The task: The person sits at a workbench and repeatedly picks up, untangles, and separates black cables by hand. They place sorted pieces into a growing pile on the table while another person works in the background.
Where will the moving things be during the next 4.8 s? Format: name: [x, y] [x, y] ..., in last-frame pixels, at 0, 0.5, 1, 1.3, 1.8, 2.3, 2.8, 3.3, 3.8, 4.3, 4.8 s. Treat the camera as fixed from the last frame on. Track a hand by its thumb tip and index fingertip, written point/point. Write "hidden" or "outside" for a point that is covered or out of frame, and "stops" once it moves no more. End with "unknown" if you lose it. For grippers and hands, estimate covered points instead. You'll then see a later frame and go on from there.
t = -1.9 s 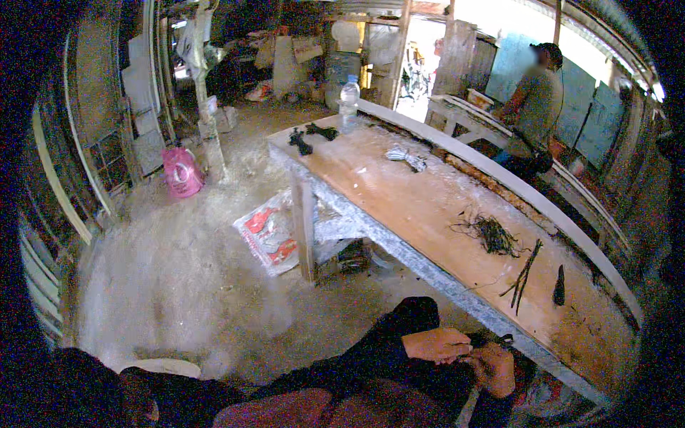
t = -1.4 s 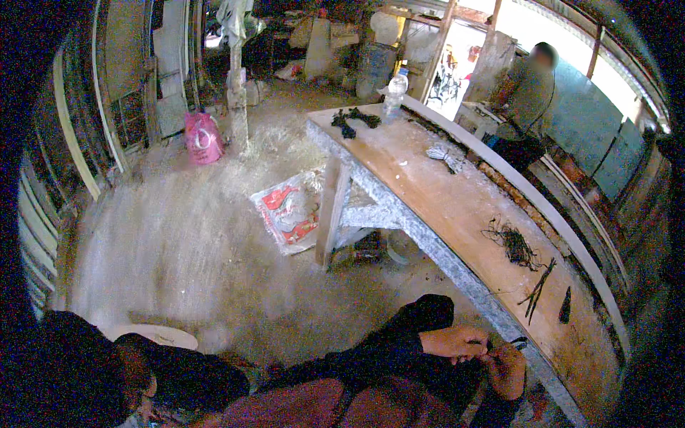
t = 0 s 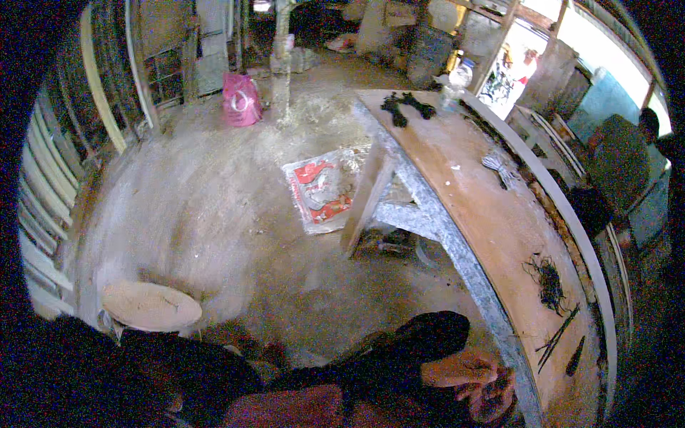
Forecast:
small coil of thin black cable: [495, 380] [491, 372] [494, 367] [492, 371] [523, 389] [546, 351] [565, 287] [567, 292] [567, 299] [566, 310] [566, 287]
left hand: [492, 382]/[490, 384] [481, 372]/[489, 360] [479, 355]/[484, 349] [477, 353]/[478, 349] [507, 408]/[505, 399] [540, 342]/[537, 333] [564, 266]/[565, 261] [564, 278]/[565, 274] [560, 299]/[557, 293] [558, 316]/[557, 310] [563, 270]/[564, 266]
right hand: [481, 383]/[493, 370] [508, 378]/[506, 371] [509, 397]/[511, 385] [499, 405]/[502, 397] [535, 371]/[540, 374] [553, 366]/[558, 365] [575, 308]/[569, 307] [568, 319]/[563, 314] [569, 310]/[571, 311] [578, 308]/[581, 302] [566, 307]/[565, 304]

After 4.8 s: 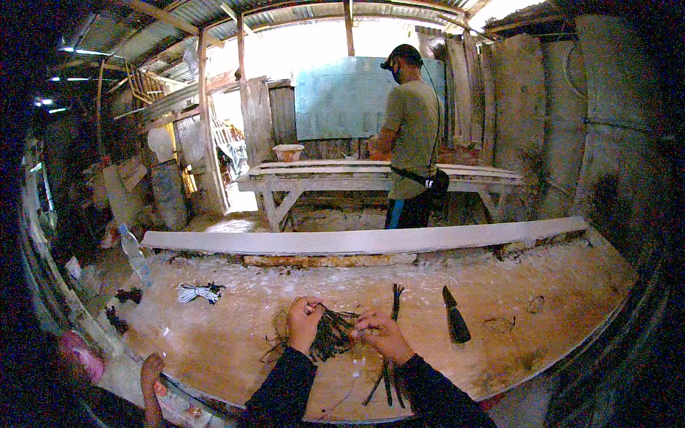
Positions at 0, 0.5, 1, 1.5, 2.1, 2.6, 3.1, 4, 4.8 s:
small coil of thin black cable: [338, 318] [334, 327] [352, 321] [372, 329] [340, 318] [330, 324] [352, 318] [367, 320] [329, 326]
left hand: [322, 307]/[319, 302] [326, 310]/[325, 307] [344, 319]/[342, 317] [362, 346]/[359, 345] [325, 310]/[321, 307] [327, 312]/[325, 309] [347, 322]/[344, 320] [360, 329]/[352, 327] [325, 309]/[322, 310]
right hand: [356, 336]/[354, 332] [345, 356]/[341, 352] [354, 336]/[360, 335] [389, 310]/[391, 303] [360, 333]/[361, 327] [345, 359]/[339, 353] [357, 336]/[362, 335] [385, 307]/[386, 305] [344, 358]/[334, 351]

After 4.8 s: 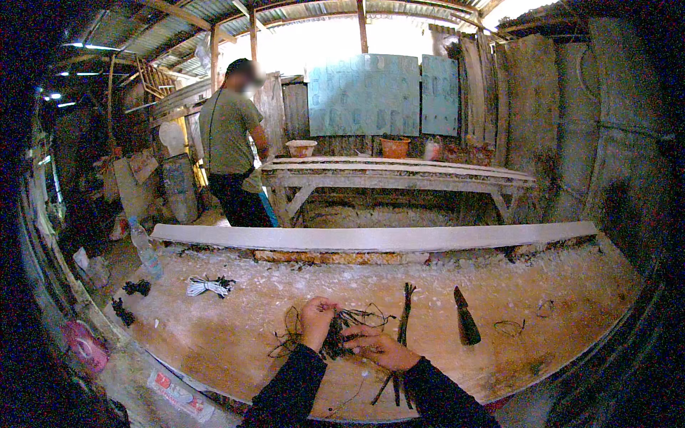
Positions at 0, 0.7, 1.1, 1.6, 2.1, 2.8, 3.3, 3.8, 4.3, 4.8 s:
small coil of thin black cable: [339, 324] [364, 318] [389, 330] [382, 325] [351, 313] [339, 329] [350, 327] [372, 319] [391, 329] [369, 313]
left hand: [336, 307]/[333, 307] [359, 321]/[357, 318] [387, 347]/[380, 345] [383, 339]/[372, 338] [333, 303]/[327, 304] [337, 306]/[334, 306] [348, 313]/[347, 312] [367, 326]/[365, 322] [388, 348]/[388, 349] [352, 314]/[349, 314]
right hand: [354, 356]/[344, 349] [369, 332]/[376, 328] [398, 312]/[404, 311] [391, 310]/[393, 307] [367, 332]/[371, 326] [346, 364]/[337, 352] [350, 358]/[351, 349] [382, 320]/[387, 319] [395, 306]/[396, 302] [386, 315]/[390, 312]

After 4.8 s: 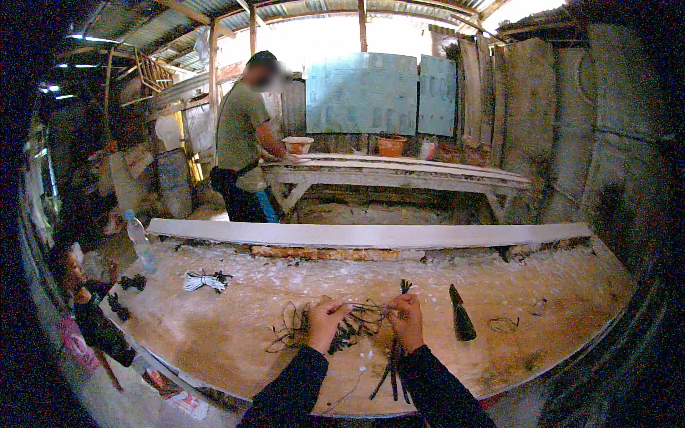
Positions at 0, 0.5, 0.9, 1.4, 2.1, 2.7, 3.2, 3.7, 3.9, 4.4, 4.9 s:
small coil of thin black cable: [366, 308] [329, 322] [333, 324] [360, 316] [385, 324] [344, 318] [334, 324] [346, 324] [353, 321] [380, 322] [383, 326]
left hand: [349, 310]/[346, 309] [330, 300]/[324, 300] [335, 303]/[332, 303] [356, 315]/[353, 314] [384, 347]/[386, 346] [333, 302]/[331, 298] [337, 303]/[334, 304] [344, 309]/[343, 309] [348, 311]/[347, 310] [378, 339]/[377, 337] [386, 347]/[380, 347]
right hand: [383, 311]/[387, 307] [342, 350]/[331, 342] [342, 354]/[332, 345] [366, 326]/[372, 326] [391, 303]/[391, 299] [356, 338]/[353, 329] [348, 351]/[334, 343] [348, 355]/[346, 348] [354, 346]/[357, 341] [389, 313]/[395, 311] [388, 307]/[387, 303]

